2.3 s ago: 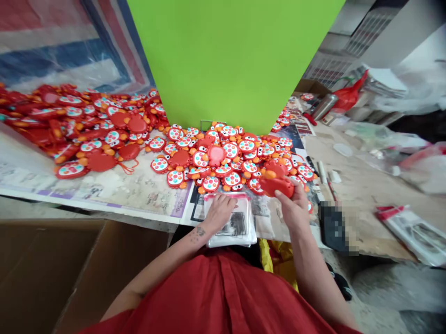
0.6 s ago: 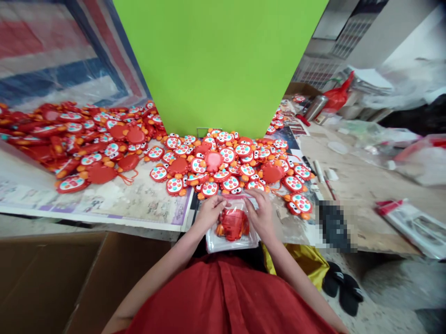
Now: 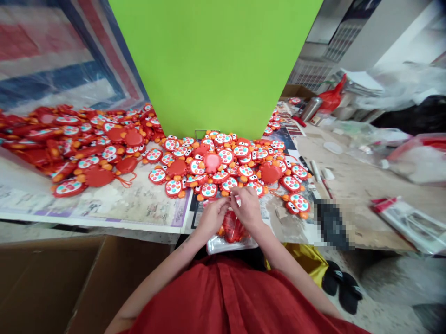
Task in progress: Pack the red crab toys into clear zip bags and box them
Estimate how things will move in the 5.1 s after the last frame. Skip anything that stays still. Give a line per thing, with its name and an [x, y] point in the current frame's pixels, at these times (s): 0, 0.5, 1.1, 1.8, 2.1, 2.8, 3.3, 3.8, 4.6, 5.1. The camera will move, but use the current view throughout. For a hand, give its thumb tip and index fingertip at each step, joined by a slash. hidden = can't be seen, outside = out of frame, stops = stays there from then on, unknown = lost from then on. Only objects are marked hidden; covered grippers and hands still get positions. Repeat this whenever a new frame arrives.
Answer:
red crab toy: [233, 226] [234, 228] [234, 228] [231, 224] [233, 225] [231, 223] [239, 224] [243, 229] outside hidden
clear zip bag: [232, 228] [233, 226] [233, 227] [231, 221] [233, 223] [231, 221] [237, 222] [240, 226] outside hidden
left hand: [229, 205]/[236, 201] [229, 205]/[236, 199] [228, 206]/[237, 200] [227, 202]/[227, 200] [228, 204]/[225, 204] [225, 203]/[222, 203] [232, 203]/[228, 202] [226, 208]/[226, 207] outside [120, 267]/[120, 263]
right hand: [235, 195]/[230, 190] [232, 203]/[237, 202] [230, 199]/[233, 205] [299, 223]/[298, 220] [257, 208]/[253, 207] [280, 215]/[283, 222] [271, 213]/[268, 208] [263, 213]/[263, 210] unknown

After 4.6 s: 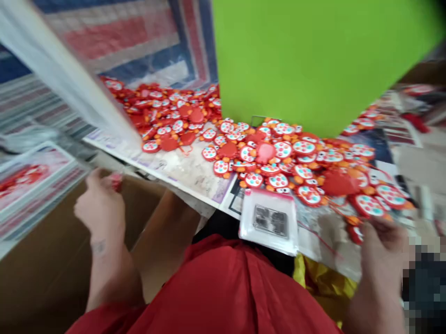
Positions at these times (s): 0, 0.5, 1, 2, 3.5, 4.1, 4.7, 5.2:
red crab toy: [360, 231] [360, 231] [362, 225] [368, 207] [277, 193] [277, 207] [270, 221] [266, 217]
left hand: [113, 181]/[100, 172] [171, 213]/[171, 210] [190, 215]/[189, 209] [274, 202]/[274, 200] [278, 205]/[274, 201] [275, 206]/[271, 204] [272, 199]/[272, 192] [259, 194]/[259, 197]

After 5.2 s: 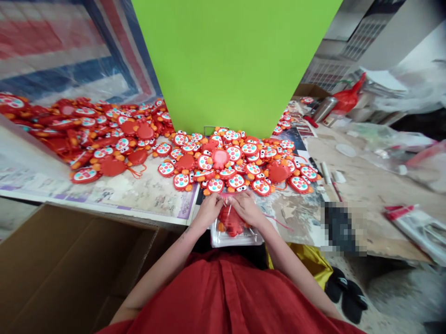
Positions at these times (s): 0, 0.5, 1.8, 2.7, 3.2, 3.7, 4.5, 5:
red crab toy: [232, 220] [237, 223] [237, 223] [224, 214] [79, 265] hidden hidden hidden
clear zip bag: [235, 221] [237, 221] [237, 220] [223, 214] [77, 267] hidden hidden hidden
red crab toy: [261, 186] [261, 186] [261, 186] [261, 186] [261, 188] [277, 194] [253, 188] [242, 203]
left hand: [222, 200]/[223, 203] [231, 200]/[233, 198] [232, 205]/[230, 205] [215, 196]/[213, 191] [160, 206]/[161, 197] [236, 203]/[234, 198] [238, 207]/[242, 203] [240, 204]/[239, 206]
right hand: [229, 198]/[229, 206] [232, 196]/[231, 202] [261, 206]/[258, 205] [261, 197]/[260, 196] [254, 192]/[263, 180] [282, 198]/[289, 185] [262, 192]/[262, 181] [248, 190]/[244, 188]

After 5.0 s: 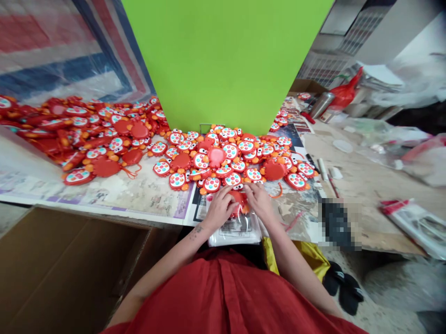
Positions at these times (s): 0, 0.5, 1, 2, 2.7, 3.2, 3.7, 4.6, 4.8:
red crab toy: [238, 201] [235, 221] [233, 221] [235, 223] [237, 222] [226, 218] hidden hidden hidden
clear zip bag: [236, 222] [234, 219] [234, 221] [234, 220] [234, 219] [226, 216] hidden hidden hidden
red crab toy: [233, 179] [233, 179] [233, 179] [233, 179] [233, 179] [233, 179] [232, 180] [256, 180] [286, 185]
left hand: [237, 203]/[235, 204] [223, 194]/[220, 191] [226, 202]/[227, 202] [231, 204]/[228, 203] [223, 201]/[223, 207] [218, 199]/[217, 194] [84, 216]/[83, 201] [233, 204]/[231, 199] [235, 202]/[231, 197]
right hand: [244, 188]/[240, 186] [253, 197]/[248, 190] [236, 198]/[231, 194] [290, 206]/[284, 202] [257, 208]/[256, 207] [248, 205]/[247, 194] [223, 183]/[233, 167] [251, 183]/[252, 170] [288, 184]/[293, 175]

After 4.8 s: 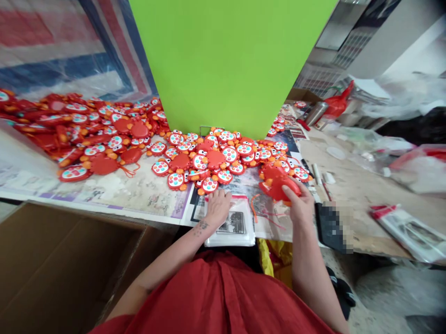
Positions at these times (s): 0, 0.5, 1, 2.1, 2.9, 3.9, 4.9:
red crab toy: [282, 187] [257, 181] [235, 199] [230, 219] [233, 222] [235, 221] hidden
red crab toy: [251, 176] [251, 176] [251, 176] [251, 176] [251, 176] [251, 176] [265, 199]
left hand: [233, 203]/[228, 198] [236, 206]/[236, 204] [234, 200]/[234, 202] [221, 199]/[221, 200] [225, 201]/[230, 201] [226, 204]/[227, 204] unknown
right hand: [284, 186]/[289, 178] [261, 182]/[267, 177] [243, 185]/[241, 192] [235, 195]/[233, 196] [276, 204]/[275, 201] [256, 208]/[255, 207] [258, 203]/[265, 192]

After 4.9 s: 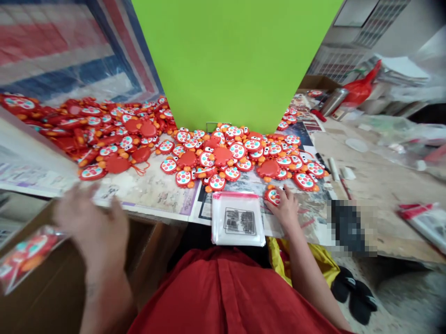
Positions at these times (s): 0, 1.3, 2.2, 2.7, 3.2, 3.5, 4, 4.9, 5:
red crab toy: [275, 197] [273, 195] [245, 204] [243, 215] [241, 219] [241, 222] [242, 218] stops
right hand: [267, 200]/[275, 189] [277, 199]/[275, 191] [244, 189]/[238, 188] [257, 196]/[253, 188] [259, 193]/[256, 184] [240, 194]/[234, 182] [284, 194]/[282, 191] [262, 202]/[261, 198] [265, 203]/[263, 201]

